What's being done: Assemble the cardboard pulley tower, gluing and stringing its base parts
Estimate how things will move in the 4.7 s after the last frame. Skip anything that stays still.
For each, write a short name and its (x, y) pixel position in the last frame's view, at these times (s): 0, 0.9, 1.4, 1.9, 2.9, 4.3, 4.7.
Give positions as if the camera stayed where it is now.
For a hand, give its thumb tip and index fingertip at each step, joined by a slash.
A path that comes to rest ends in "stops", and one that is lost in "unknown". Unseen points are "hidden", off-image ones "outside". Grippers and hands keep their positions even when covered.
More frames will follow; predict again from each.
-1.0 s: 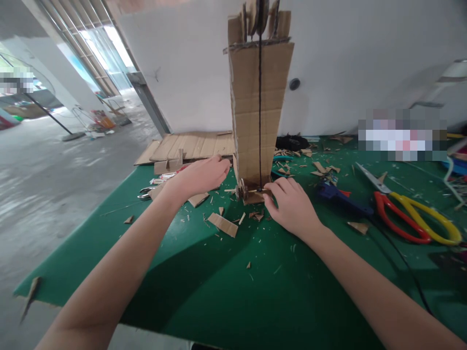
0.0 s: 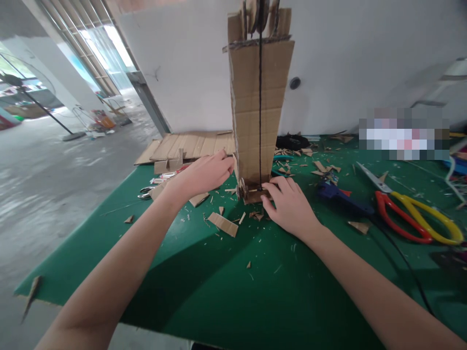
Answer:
left hand: (229, 169)/(228, 172) (230, 169)/(228, 172) (229, 168)/(231, 172) (228, 171)/(231, 172) (231, 176)/(230, 180) (255, 194)/(252, 197) (258, 195)/(252, 195)
right hand: (265, 197)/(263, 186) (265, 197)/(262, 187) (264, 197)/(261, 188) (265, 197)/(260, 188) (273, 189)/(269, 184) (266, 195)/(262, 193) (265, 194)/(262, 195)

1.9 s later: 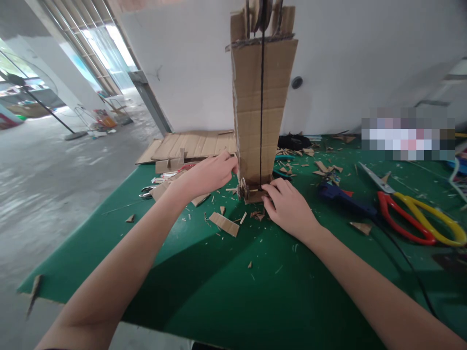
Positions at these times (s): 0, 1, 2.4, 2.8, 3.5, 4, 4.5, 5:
left hand: (229, 171)/(232, 172) (232, 176)/(231, 180) (256, 193)/(253, 197) (259, 195)/(253, 195) (258, 193)/(255, 196) (257, 194)/(255, 196) (257, 192)/(253, 195) (258, 192)/(252, 193)
right hand: (266, 197)/(261, 188) (274, 189)/(270, 184) (267, 195)/(263, 193) stops

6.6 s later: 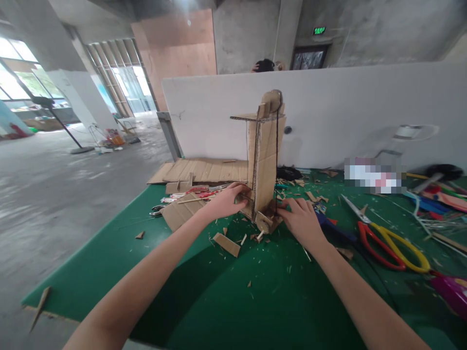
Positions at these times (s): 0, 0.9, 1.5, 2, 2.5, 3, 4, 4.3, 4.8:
cardboard pulley tower: (265, 166) (265, 165) (266, 166) (264, 167) (262, 174) (260, 176) (262, 170) (263, 167) (263, 161)
left hand: (246, 201)/(252, 193) (252, 201)/(250, 196) (251, 201)/(251, 196) (252, 201)/(251, 195) (247, 198)/(251, 189) (245, 193)/(250, 188) (236, 182)/(239, 179) (258, 211)/(255, 213) (258, 230)/(257, 217)
right hand: (281, 214)/(278, 213) (283, 214)/(278, 213) (282, 212)/(281, 215) (281, 214)/(278, 211) (278, 217)/(274, 217) (275, 218)/(272, 218) (293, 214)/(284, 202) (329, 224)/(329, 217) (328, 226)/(331, 222)

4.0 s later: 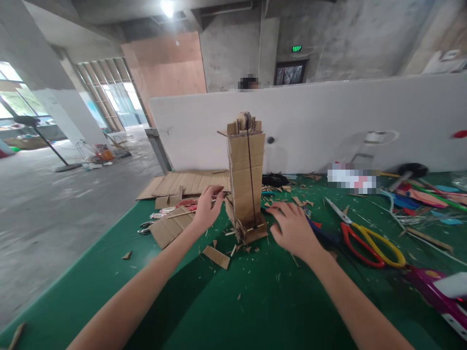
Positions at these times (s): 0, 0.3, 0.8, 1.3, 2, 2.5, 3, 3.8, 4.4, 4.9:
cardboard pulley tower: (246, 181) (247, 178) (247, 172) (248, 165) stops
blue hot glue gun: (319, 231) (306, 225) (313, 223) (288, 257) (285, 257) (285, 257) (284, 257) (284, 258) (283, 258) (295, 245)
left hand: (222, 195)/(225, 191) (244, 222)/(242, 223) (246, 240)/(245, 226) (244, 243)/(245, 225) (243, 241)/(246, 225) (243, 242)/(246, 225) (241, 242)/(246, 226) (242, 243)/(246, 226) (242, 241)/(246, 226) (236, 237)/(241, 221)
right hand: (278, 221)/(269, 210) (313, 229)/(313, 221) (312, 230)/(315, 226) (290, 256)/(284, 249) (288, 255)/(286, 254) stops

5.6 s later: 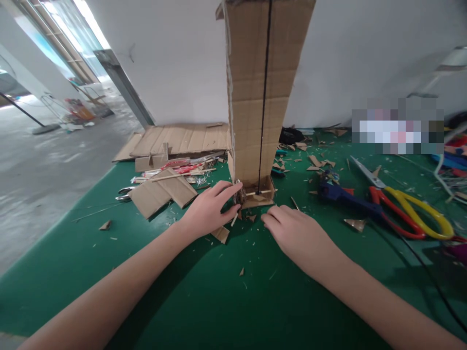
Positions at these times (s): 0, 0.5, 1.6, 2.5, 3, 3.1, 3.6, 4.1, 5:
left hand: (236, 205)/(243, 185) (240, 209)/(246, 192) (245, 214)/(249, 197) stops
right hand: (275, 224)/(268, 225) (276, 211)/(276, 216) (275, 201)/(271, 201) (273, 199)/(274, 204) (275, 200)/(275, 204) stops

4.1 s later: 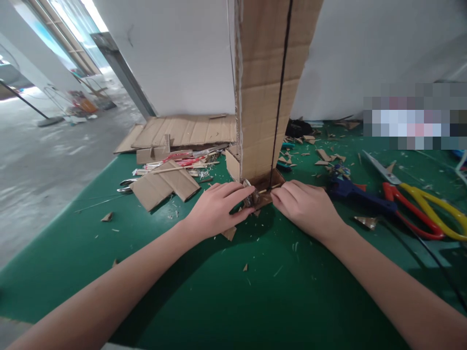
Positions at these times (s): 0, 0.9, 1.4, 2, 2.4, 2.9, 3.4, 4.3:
blue hot glue gun: (350, 191) (350, 191) (350, 191) (350, 191) (350, 191) (350, 191) (338, 180) (354, 167)
left hand: (250, 208)/(255, 191) (248, 209)/(253, 191) (251, 210)/(253, 192) (245, 204)/(233, 206) (245, 206)/(235, 211) (247, 209)/(236, 212) (247, 210)/(236, 213) (242, 206)/(235, 208)
right hand: (279, 194)/(281, 200) (280, 197)/(282, 202) (280, 204)/(281, 207) (290, 188)/(290, 192) (291, 185)/(284, 185) (292, 187)/(284, 178) (339, 186)/(338, 168) (343, 181)/(348, 171)

